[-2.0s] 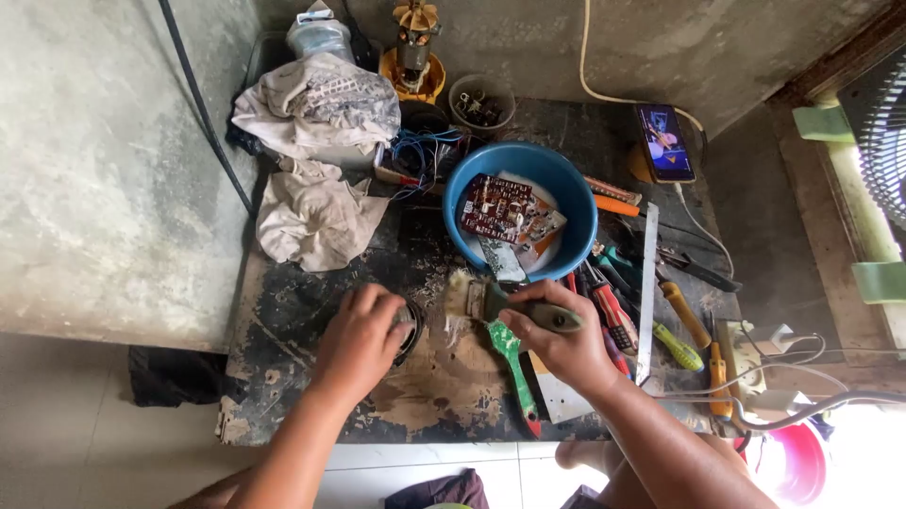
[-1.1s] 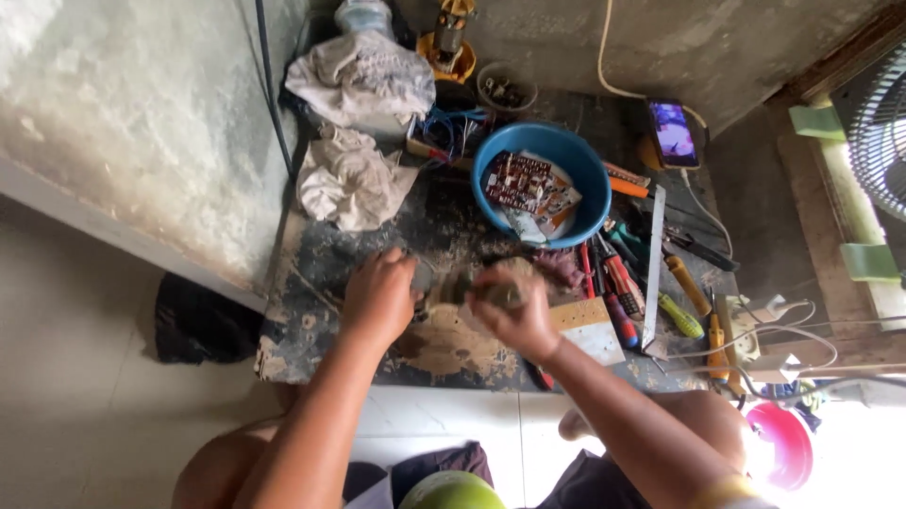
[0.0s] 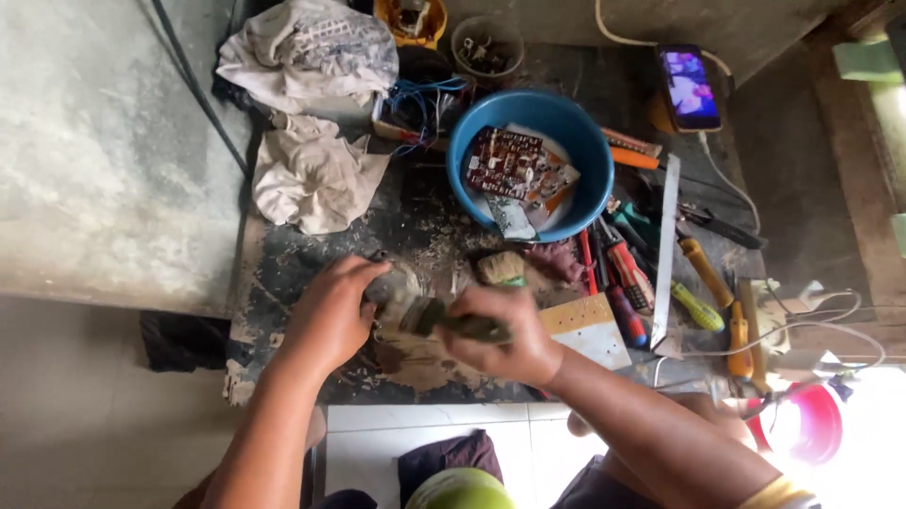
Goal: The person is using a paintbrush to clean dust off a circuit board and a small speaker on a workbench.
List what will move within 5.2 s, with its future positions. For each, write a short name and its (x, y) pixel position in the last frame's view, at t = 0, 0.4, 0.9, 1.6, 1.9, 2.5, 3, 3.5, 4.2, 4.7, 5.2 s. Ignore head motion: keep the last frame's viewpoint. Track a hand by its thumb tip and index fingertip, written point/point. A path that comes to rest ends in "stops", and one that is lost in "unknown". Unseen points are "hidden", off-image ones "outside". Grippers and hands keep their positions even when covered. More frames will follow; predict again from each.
paintbrush with dark olive handle: (442, 320) (443, 311) (446, 312) (437, 323) (449, 311) (445, 348) (463, 291) (433, 342) (468, 285) (440, 340) (584, 172)
right hand: (444, 330)/(447, 319) (444, 327)/(442, 315) (450, 340)/(449, 325) (441, 347)/(437, 341) (439, 337)/(446, 326) (436, 376)/(445, 367) (455, 322)/(463, 317) (451, 355)/(437, 360) (462, 314)/(476, 312) (437, 351)/(436, 350) (591, 174)/(589, 168)

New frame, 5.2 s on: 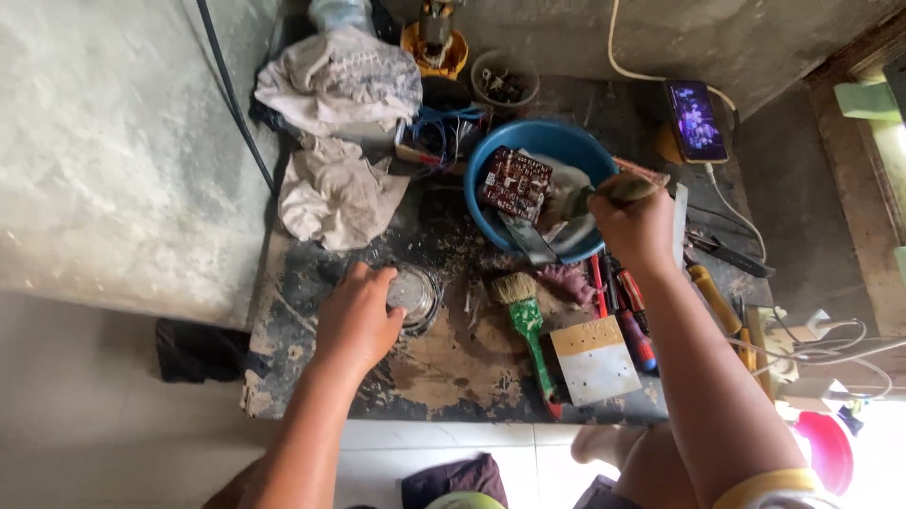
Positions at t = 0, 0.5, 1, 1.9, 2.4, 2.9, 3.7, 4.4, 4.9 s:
paintbrush with dark olive handle: (595, 198) (586, 198) (591, 200) (588, 205) (593, 200) (580, 197) (565, 196) (617, 185) (594, 189)
small round metal speaker: (409, 297) (407, 295) (414, 297) (412, 294) (410, 295) (409, 296) (407, 298) (404, 297) (432, 282)
left hand: (400, 314)/(390, 279) (401, 312)/(390, 276) (402, 311)/(390, 277) (402, 311)/(389, 276) (401, 311)/(388, 276) (403, 311)/(389, 277) (402, 311)/(390, 278) (401, 309)/(391, 277) (437, 280)/(429, 242)
right hand: (601, 200)/(600, 195) (584, 201)/(590, 191) (594, 198)/(597, 199) (587, 198)/(596, 201) (596, 204)/(604, 211) (580, 198)/(586, 192) (558, 199)/(565, 188) (617, 190)/(618, 177) (593, 188)/(597, 179)

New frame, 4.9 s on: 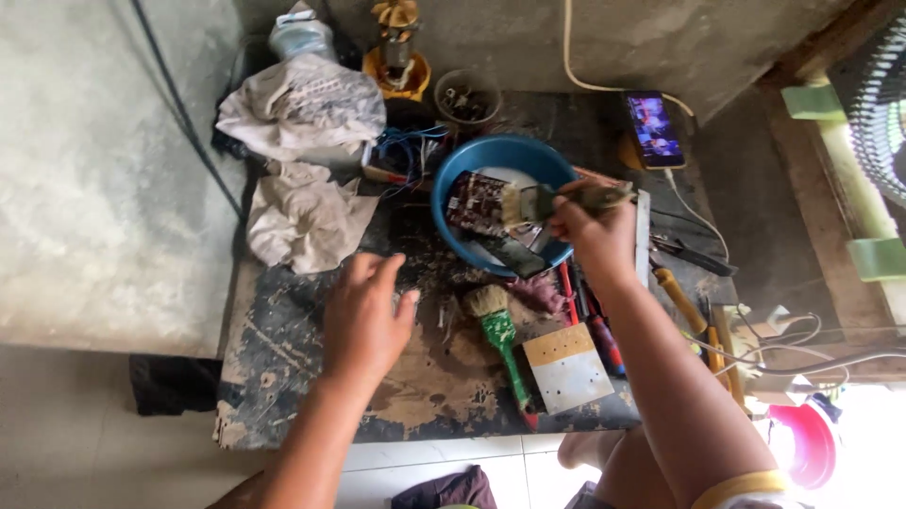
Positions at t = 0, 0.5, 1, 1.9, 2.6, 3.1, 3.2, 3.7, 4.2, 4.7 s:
paintbrush with dark olive handle: (558, 202) (548, 205) (532, 203) (537, 203) (530, 214) (536, 208) (526, 221) (484, 274) (427, 321) (444, 328)
small round metal speaker: (391, 308) (391, 308) (391, 308) (370, 322) (361, 326) (358, 327) (361, 326) (367, 325) (375, 323) (369, 318)
square reddish-brown circuit board: (481, 204) (487, 198) (489, 201) (503, 205) (501, 209) (493, 214) (497, 210) stops
left hand: (409, 299)/(399, 262) (470, 231)/(460, 212) (423, 314)/(407, 281) (376, 329)/(361, 300) (367, 330)/(354, 300) (365, 331)/(353, 300) (366, 331)/(355, 302) (359, 340)/(355, 305) (346, 334)/(342, 303) (360, 333)/(357, 298)
right hand: (556, 201)/(560, 192) (546, 213)/(544, 200) (524, 206)/(536, 201) (528, 203)/(545, 209) (523, 222)/(514, 209) (533, 223)/(516, 209) (530, 236)/(520, 219) (495, 290)/(487, 265) (433, 340)/(421, 321) (446, 346)/(437, 330)

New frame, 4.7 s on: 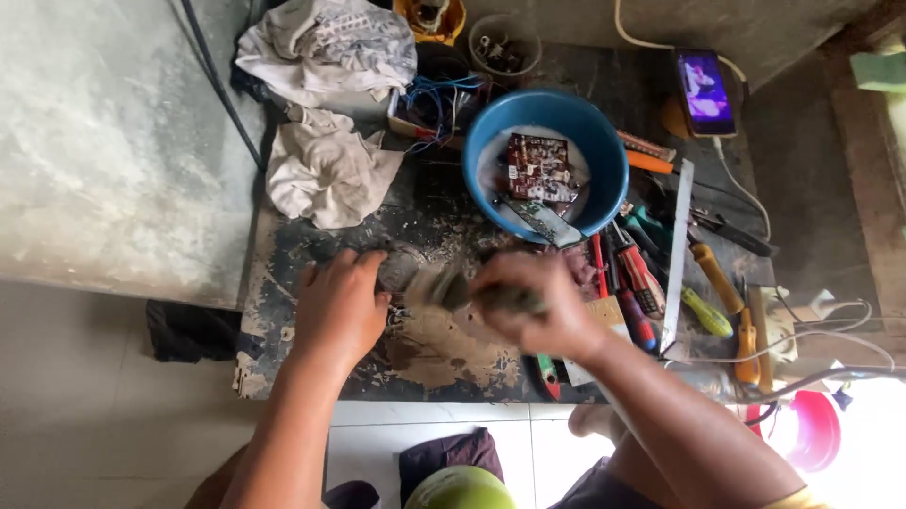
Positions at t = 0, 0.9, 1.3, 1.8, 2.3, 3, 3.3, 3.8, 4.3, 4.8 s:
paintbrush with dark olive handle: (474, 294) (469, 309) (478, 281) (469, 308) (502, 256) (473, 289) (472, 292) (493, 259) (477, 273) (471, 282)
left hand: (383, 294)/(380, 258) (395, 304)/(398, 257) (390, 299)/(396, 258) (396, 302)/(396, 259) (405, 302)/(398, 257) (406, 295)/(394, 257) (396, 296)/(389, 254) (404, 295)/(393, 253) (389, 296)/(384, 250) (389, 296)/(385, 253)
right hand: (476, 313)/(467, 296) (470, 328)/(459, 316) (481, 300)/(469, 284) (468, 330)/(461, 312) (507, 276)/(500, 259) (476, 308)/(466, 292) (476, 311)/(467, 294) (491, 274)/(488, 257) (474, 293)/(466, 274) (477, 306)/(468, 288)

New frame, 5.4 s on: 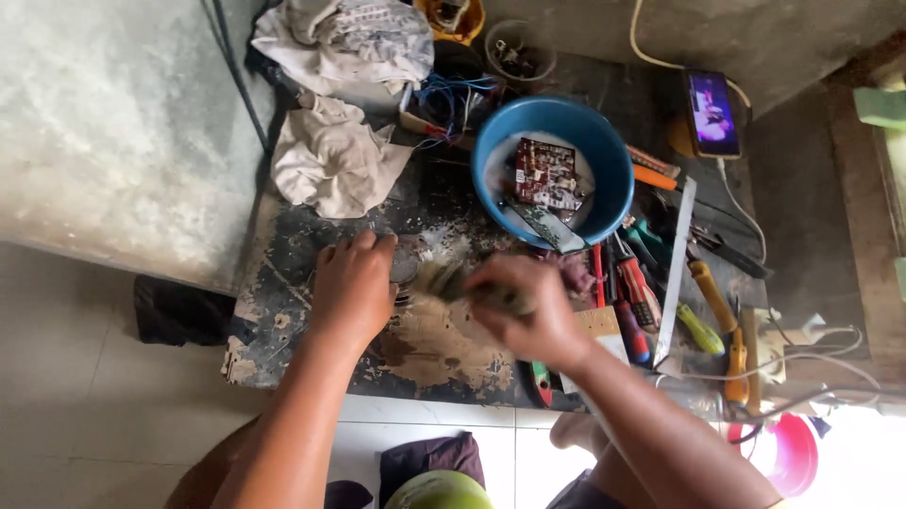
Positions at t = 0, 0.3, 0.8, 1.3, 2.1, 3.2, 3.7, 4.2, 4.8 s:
paintbrush with dark olive handle: (473, 288) (473, 291) (485, 255) (467, 286) (478, 273) (477, 260) (469, 283) (484, 261) (483, 257)
left hand: (391, 286)/(390, 242) (391, 285)/(390, 241) (391, 285)/(388, 239) (393, 283)/(391, 240) (400, 287)/(389, 245) (407, 294)/(393, 252) (405, 296)/(390, 250) (411, 296)/(392, 250) (389, 292)/(391, 236)
right hand: (469, 314)/(461, 296) (472, 317)/(464, 302) (480, 272)/(477, 257) (465, 307)/(461, 286) (477, 293)/(475, 277) (479, 274)/(481, 257) (467, 300)/(468, 285) (479, 275)/(482, 258) (477, 282)/(477, 263)

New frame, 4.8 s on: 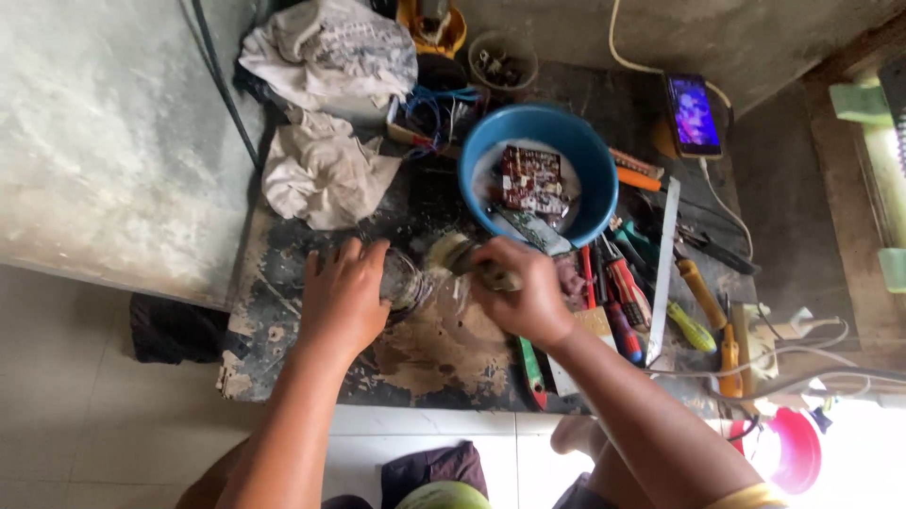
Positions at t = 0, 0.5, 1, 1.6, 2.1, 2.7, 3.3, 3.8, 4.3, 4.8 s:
paintbrush with dark olive handle: (473, 263) (465, 288) (481, 260) (474, 262) (456, 307) (467, 290) (465, 281) (470, 268) (467, 284) (468, 263)
left hand: (382, 301)/(382, 246) (355, 271)/(365, 256) (368, 276)/(376, 265) (367, 280)/(375, 266) (365, 281)/(376, 264) (377, 291)/(376, 264) (409, 296)/(377, 262) (391, 308)/(378, 258) (390, 307)/(378, 268) (391, 308)/(377, 275)
right hand: (468, 287)/(468, 269) (466, 301)/(459, 288) (482, 276)/(480, 260) (470, 281)/(470, 262) (457, 324)/(453, 310) (468, 302)/(464, 288) (461, 298)/(461, 281) (471, 291)/(464, 273) (468, 302)/(462, 283) (467, 277)/(461, 262)

